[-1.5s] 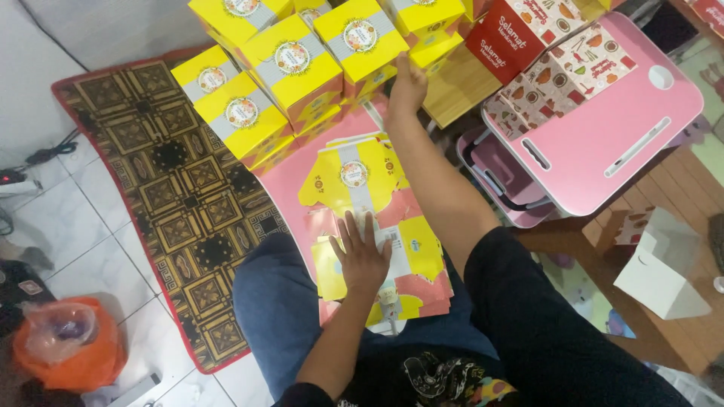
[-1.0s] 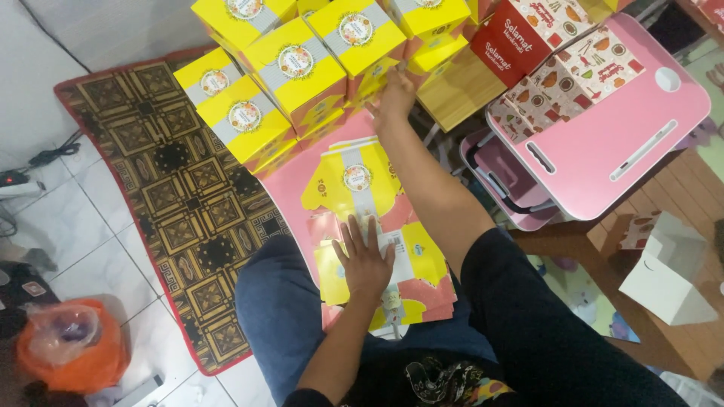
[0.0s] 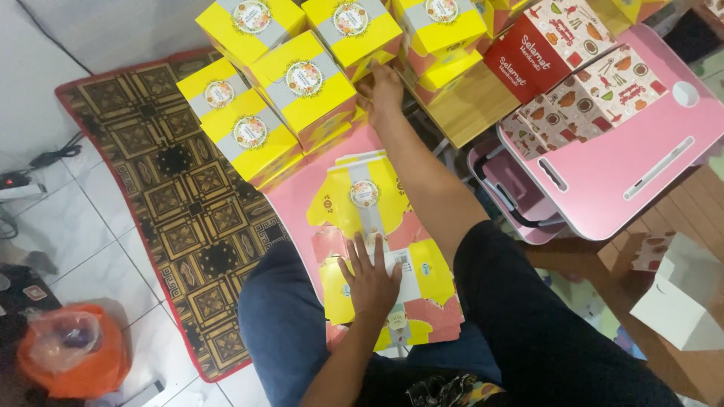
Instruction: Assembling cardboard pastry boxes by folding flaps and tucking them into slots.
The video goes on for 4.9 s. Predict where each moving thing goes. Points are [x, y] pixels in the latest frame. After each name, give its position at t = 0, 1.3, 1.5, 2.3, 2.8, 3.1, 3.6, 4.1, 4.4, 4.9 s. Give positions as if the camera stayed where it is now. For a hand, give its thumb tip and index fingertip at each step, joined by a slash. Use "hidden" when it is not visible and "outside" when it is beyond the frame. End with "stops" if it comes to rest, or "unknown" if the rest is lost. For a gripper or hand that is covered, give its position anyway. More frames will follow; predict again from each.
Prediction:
assembled yellow and pink pastry box: [364, 64] [355, 51] stops
yellow and pink box blank with white inside: [380, 246] [380, 246] [380, 246] [372, 255] [370, 253] [371, 253] [372, 253] [398, 256] [412, 278] [374, 243]
left hand: [398, 262]/[377, 235] [399, 262]/[378, 233] [400, 266]/[379, 237] [347, 307]/[319, 282] [323, 285]/[314, 280] [320, 286]/[314, 282] [321, 293]/[319, 284] [347, 295]/[383, 283] [427, 344]/[423, 282] [430, 298]/[415, 261]
right hand: [377, 61]/[374, 61] [388, 92]/[391, 75] [406, 165]/[405, 150] [399, 284]/[397, 261] [389, 303]/[386, 278] [391, 298]/[389, 277] [398, 301]/[398, 280] [398, 319]/[404, 279] [430, 351]/[441, 282] [475, 274]/[445, 247]

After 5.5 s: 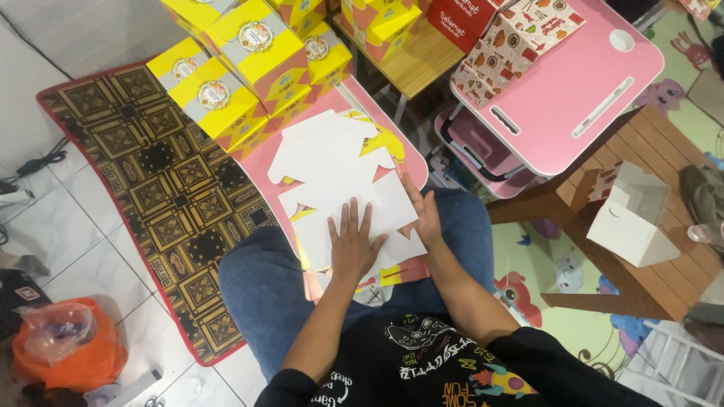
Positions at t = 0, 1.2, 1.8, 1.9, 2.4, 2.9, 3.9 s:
right hand: [435, 191]/[407, 176] [359, 238]/[362, 200] [377, 185]/[398, 159] [374, 182]/[394, 156] [349, 203]/[347, 178] [355, 179]/[344, 167] [360, 176]/[336, 158]

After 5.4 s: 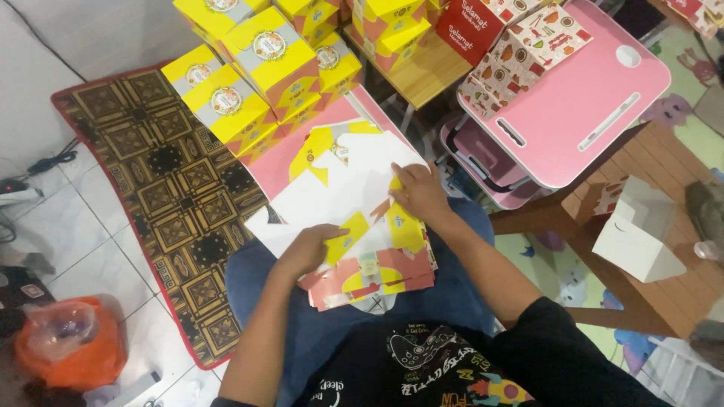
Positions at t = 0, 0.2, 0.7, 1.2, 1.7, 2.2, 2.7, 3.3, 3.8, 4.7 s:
left hand: [321, 250]/[347, 231] [312, 252]/[329, 225] [340, 227]/[331, 204] [364, 210]/[335, 189] [370, 210]/[341, 192] [371, 210]/[342, 191] [369, 209]/[342, 192] [364, 210]/[343, 192] [356, 213]/[333, 191] [362, 219]/[355, 195]
right hand: [392, 192]/[392, 165] [396, 207]/[395, 188] [394, 223]/[388, 206] [384, 229]/[393, 197] [381, 227]/[405, 190] [382, 229]/[397, 204] [379, 215]/[387, 210] [370, 200]/[371, 177] [358, 213]/[360, 200] [369, 173]/[362, 169]

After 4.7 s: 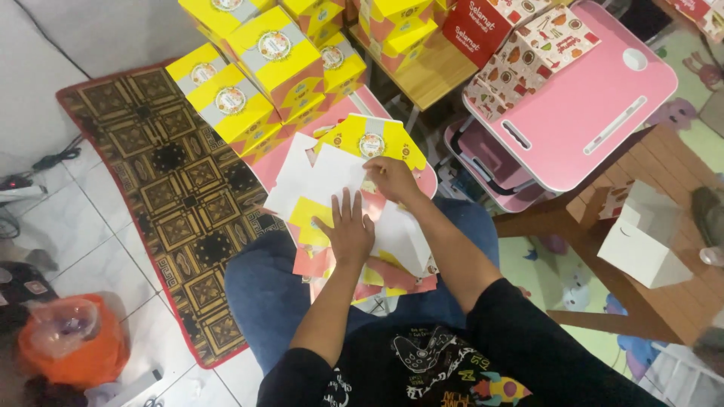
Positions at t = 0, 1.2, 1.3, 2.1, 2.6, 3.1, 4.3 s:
yellow and pink box blank with white inside: [348, 208] [353, 213] [354, 213] [366, 220] [366, 220] [368, 220] [360, 201]
left hand: [365, 217]/[358, 193] [373, 219]/[355, 193] [375, 221]/[359, 195] [382, 231]/[376, 201] [382, 232]/[375, 205] [380, 230]/[376, 200] [352, 261]/[362, 252]
right hand: [373, 171]/[366, 167] [370, 205]/[362, 200] [375, 201]/[369, 195] [365, 172]/[394, 138] [343, 193]/[340, 165] [371, 194]/[368, 170] [412, 234]/[432, 203]

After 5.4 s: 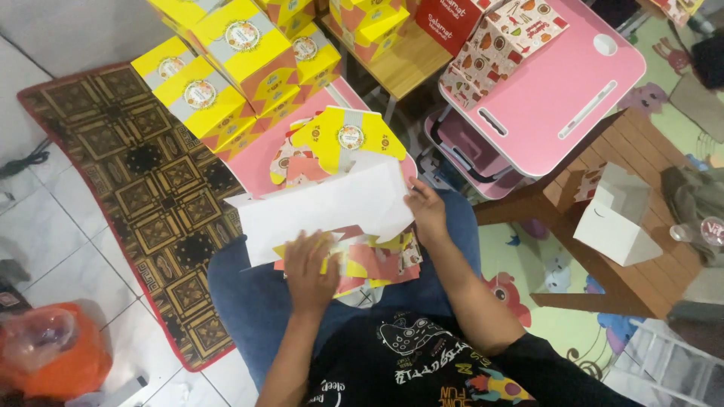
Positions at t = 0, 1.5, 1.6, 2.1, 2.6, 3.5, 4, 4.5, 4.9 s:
yellow and pink box blank with white inside: [330, 213] [342, 190] [341, 195] [334, 194] [328, 197] stops
left hand: [339, 253]/[330, 238] [326, 240]/[327, 234] [324, 238]/[327, 233] [338, 234]/[343, 224] [343, 229]/[341, 211] [360, 236]/[358, 217] [367, 246]/[368, 224] [363, 253]/[368, 227] [358, 237]/[360, 230]
right hand: [407, 197]/[412, 179] [369, 192]/[370, 178] [373, 201]/[381, 178] [345, 269]/[352, 241] [368, 263]/[357, 236] [358, 249]/[360, 225] [363, 241]/[382, 204] [360, 237]/[380, 201] [352, 244]/[375, 207]

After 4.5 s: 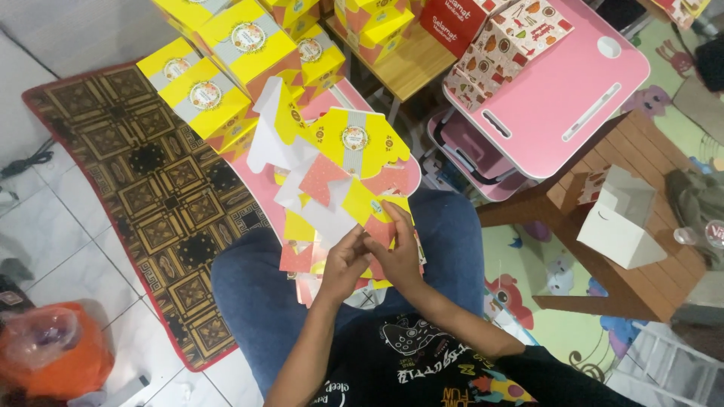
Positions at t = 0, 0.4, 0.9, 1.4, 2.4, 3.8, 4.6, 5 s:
yellow and pink box blank with white inside: [329, 194] [327, 194] [340, 203] [359, 209] [349, 207] [318, 193] [351, 192] [344, 199]
left hand: [366, 253]/[371, 228] [361, 237]/[363, 230] [326, 238]/[333, 233] [338, 249]/[344, 237] [333, 240]/[324, 207] [337, 239]/[324, 200] [331, 233]/[267, 204] [323, 233]/[265, 203]
right hand: [363, 237]/[383, 202] [355, 244]/[378, 207] [370, 235]/[379, 201] [364, 194]/[358, 163] [355, 220]/[345, 203] [348, 227]/[343, 224] [365, 221]/[353, 207] [365, 231]/[356, 212]

